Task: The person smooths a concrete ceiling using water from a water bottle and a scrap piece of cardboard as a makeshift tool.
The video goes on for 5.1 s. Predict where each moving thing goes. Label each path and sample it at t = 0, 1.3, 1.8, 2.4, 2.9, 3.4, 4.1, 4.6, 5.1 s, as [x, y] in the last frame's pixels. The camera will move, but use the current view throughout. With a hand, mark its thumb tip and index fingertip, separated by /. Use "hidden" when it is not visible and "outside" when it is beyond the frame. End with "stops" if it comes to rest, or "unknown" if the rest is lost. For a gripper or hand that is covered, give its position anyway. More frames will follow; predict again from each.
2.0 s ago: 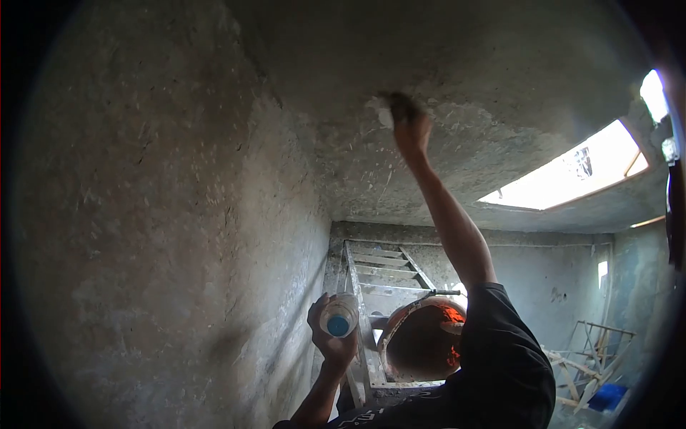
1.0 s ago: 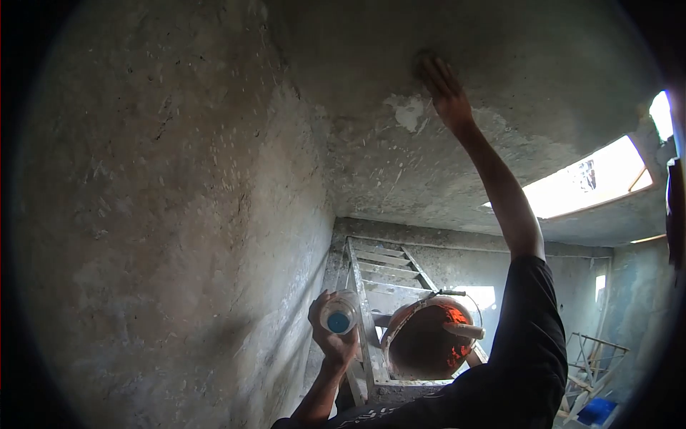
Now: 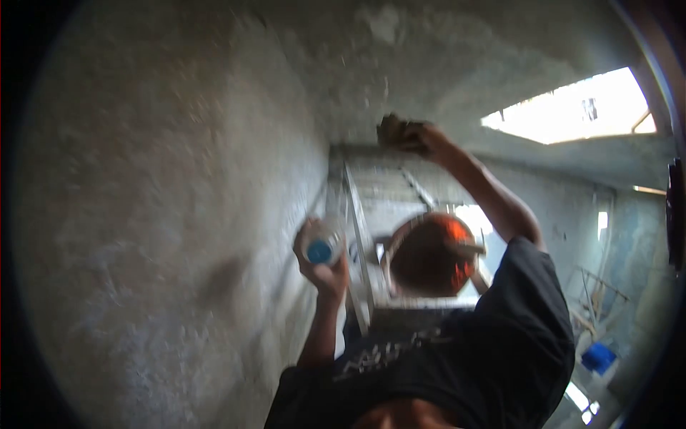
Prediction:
clear plastic water bottle with blue cap: [323, 243] [338, 287] [340, 287] [341, 277] [334, 230] [320, 230] [326, 228] stops
cement-stained cardboard scrap: [394, 132] hidden [407, 260] [422, 200] outside outside outside outside outside
left hand: [340, 237]/[309, 224] [354, 277]/[323, 270] [357, 279]/[327, 270] [360, 268]/[325, 260] [350, 225]/[316, 210] [338, 225]/[303, 211] [344, 226]/[310, 210] stops
right hand: [401, 130]/[395, 129] [402, 257]/[404, 247] [405, 265]/[403, 262] [426, 206]/[417, 191] outside outside outside outside outside

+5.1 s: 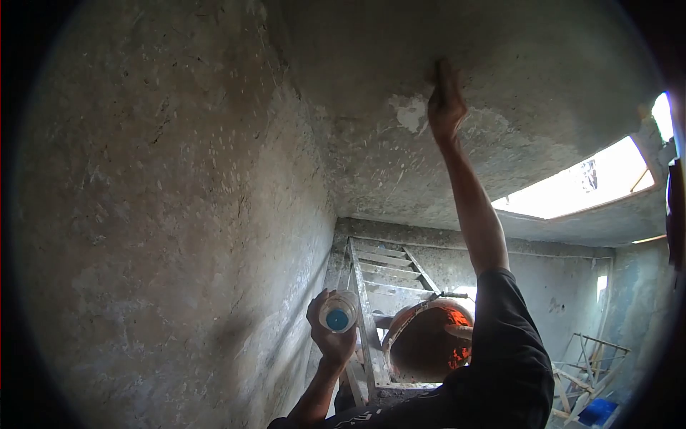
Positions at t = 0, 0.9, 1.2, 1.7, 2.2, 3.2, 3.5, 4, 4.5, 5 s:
clear plastic water bottle with blue cap: [339, 312] [353, 307] [351, 308] [358, 305] [361, 305] [397, 364] [402, 363] stops
cement-stained cardboard scrap: [443, 73] [401, 87] [469, 80] [439, 107] [406, 122] [435, 351] [420, 339] [406, 342] stops
left hand: [355, 311]/[326, 293] [370, 307]/[342, 288] [370, 306]/[342, 288] [376, 304]/[350, 284] [380, 304]/[354, 286] [413, 362]/[390, 351] [411, 361]/[392, 352] [407, 360]/[393, 352] [409, 361]/[393, 351] [413, 361]/[396, 351]
right hand: [434, 88]/[432, 63] [413, 103]/[399, 83] [463, 91]/[465, 70] [445, 115]/[445, 94] [416, 131]/[407, 112] [438, 360]/[432, 348] [422, 348]/[419, 345] [405, 345]/[406, 337] [406, 349]/[409, 341] [405, 346]/[404, 345]

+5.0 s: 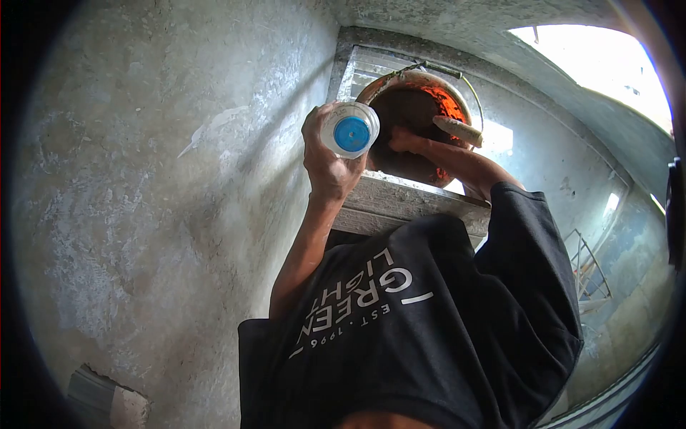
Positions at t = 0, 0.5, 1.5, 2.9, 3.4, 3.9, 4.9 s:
clear plastic water bottle with blue cap: [349, 130] [346, 129] [296, 55] [286, 47] stops
left hand: [367, 136]/[329, 107] [367, 135]/[323, 106] [327, 59]/[284, 33] [314, 45]/[279, 27] stops

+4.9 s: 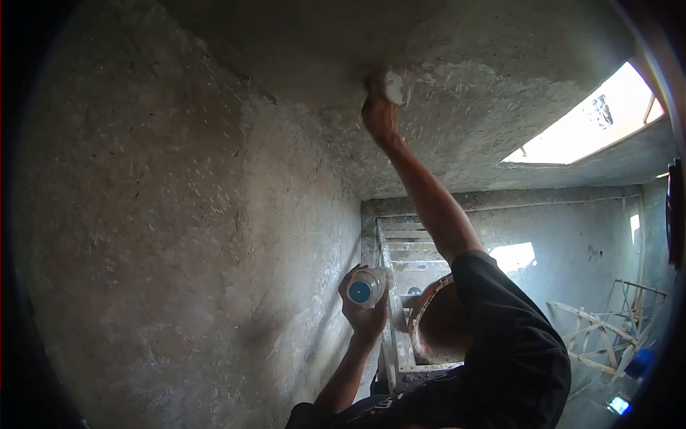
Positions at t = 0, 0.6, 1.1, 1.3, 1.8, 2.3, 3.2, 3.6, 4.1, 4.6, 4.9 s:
clear plastic water bottle with blue cap: [367, 286] [365, 286] [361, 285] [363, 283] [350, 295] [399, 344] [417, 351] [413, 350] [408, 349] [407, 345] [401, 307]
cement-stained cardboard scrap: [376, 83] [382, 63] [411, 48] [373, 65] [403, 171] [459, 321] [440, 321] [433, 321] [453, 301] [437, 193] [449, 93]
left hand: [386, 284]/[358, 271] [384, 284]/[356, 270] [380, 284]/[351, 270] [383, 280]/[354, 266] [370, 291]/[344, 281] [413, 340]/[386, 330] [430, 345]/[407, 341] unknown
right hand: [377, 93]/[375, 69] [380, 83]/[386, 55] [400, 66]/[419, 48] [363, 89]/[377, 62] [410, 169]/[402, 164] [461, 326]/[461, 323] [431, 321]/[431, 316] [434, 322]/[429, 321] [459, 302]/[447, 295] [439, 195]/[432, 186] [447, 88]/[444, 82]

